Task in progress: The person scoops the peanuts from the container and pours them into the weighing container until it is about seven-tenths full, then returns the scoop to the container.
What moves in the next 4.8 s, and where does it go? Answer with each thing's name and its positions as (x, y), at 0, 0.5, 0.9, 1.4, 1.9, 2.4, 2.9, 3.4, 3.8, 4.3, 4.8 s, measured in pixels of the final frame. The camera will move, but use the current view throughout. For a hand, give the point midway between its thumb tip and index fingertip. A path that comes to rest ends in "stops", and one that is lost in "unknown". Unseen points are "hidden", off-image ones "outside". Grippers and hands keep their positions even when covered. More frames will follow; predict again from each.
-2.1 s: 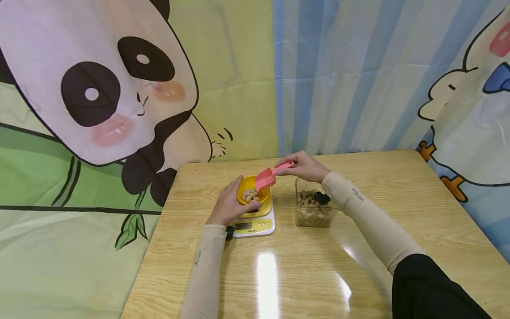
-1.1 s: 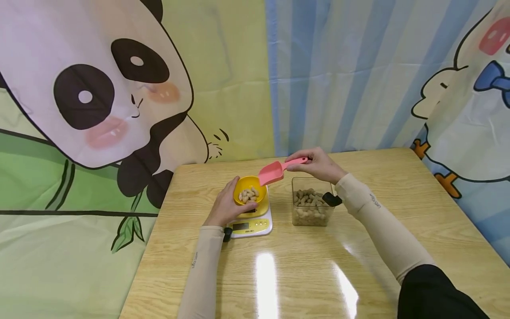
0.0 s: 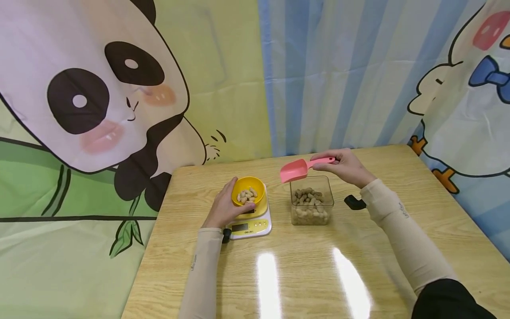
pink plastic scoop: (300, 168) (313, 175) (323, 178) (324, 180) (322, 180) (317, 186) (314, 191) (314, 195) stops
right hand: (312, 164) (325, 170) (334, 173) (332, 177) (329, 175) (324, 182) (318, 188) (318, 192) stops

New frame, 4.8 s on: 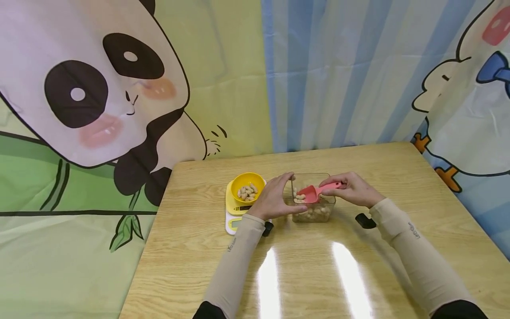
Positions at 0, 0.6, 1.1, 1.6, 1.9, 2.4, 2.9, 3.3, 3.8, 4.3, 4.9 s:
pink plastic scoop: (313, 193) (312, 192) (310, 194) (310, 192) (311, 194) (314, 190) (315, 187) (317, 175) (304, 157) (290, 147) (268, 160)
scoopful of peanuts: (300, 198) (298, 197) (297, 198) (298, 197) (299, 197) (300, 193) (302, 189) (302, 177) (288, 160) (274, 150) (255, 165)
left hand: (300, 191) (299, 191) (299, 190) (299, 190) (299, 191) (288, 185) (244, 182) (243, 186) stops
right hand: (321, 191) (321, 189) (320, 191) (319, 188) (323, 190) (328, 188) (331, 184) (332, 173) (318, 155) (303, 144) (278, 156)

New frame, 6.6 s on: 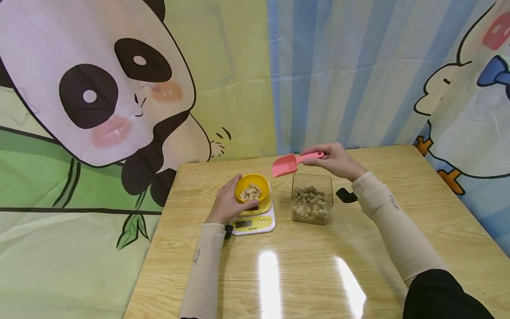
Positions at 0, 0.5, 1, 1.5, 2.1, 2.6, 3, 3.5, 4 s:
pink plastic scoop: (290, 164) (316, 173) (325, 180) (323, 182) (323, 182) (318, 183) (315, 191) (319, 186) (317, 193)
left hand: (246, 188) (246, 188) (247, 187) (282, 182) (302, 189) stops
right hand: (302, 159) (329, 169) (336, 176) (331, 178) (327, 181) (322, 183) (320, 191) (323, 187) (320, 193)

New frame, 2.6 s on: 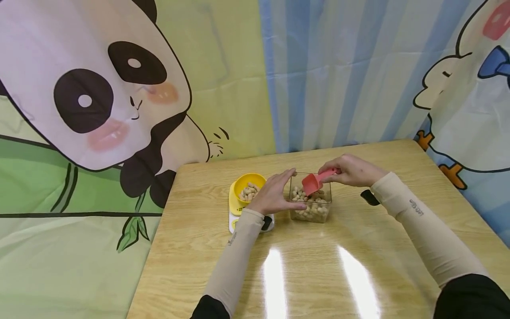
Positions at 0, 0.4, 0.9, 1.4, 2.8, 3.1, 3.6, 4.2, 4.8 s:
pink plastic scoop: (316, 182) (313, 190) (317, 184) (315, 192) (315, 195) (314, 194) stops
right hand: (320, 181) (318, 189) (321, 186) (318, 191) stops

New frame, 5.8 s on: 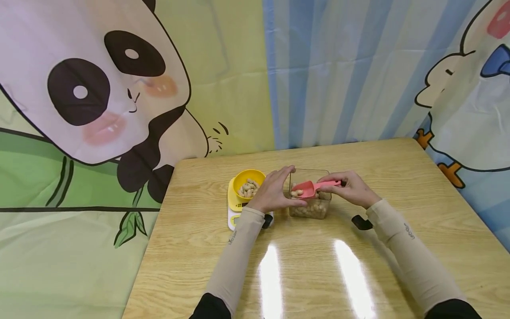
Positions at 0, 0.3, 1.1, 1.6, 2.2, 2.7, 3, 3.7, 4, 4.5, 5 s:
pink plastic scoop: (309, 189) (310, 188) (314, 182) (314, 169) (292, 143) (270, 150) (269, 165) (271, 167) (283, 163) (311, 163) (318, 182)
scoopful of peanuts: (297, 192) (297, 191) (299, 184) (299, 172) (276, 147) (255, 155) (258, 171) (251, 186) hidden hidden hidden
left hand: (300, 185) (299, 185) (256, 176) (247, 184) stops
right hand: (319, 186) (323, 185) (328, 179) (330, 167) (308, 139) (282, 145) (276, 161) (277, 164) (291, 159) (323, 159) (329, 178)

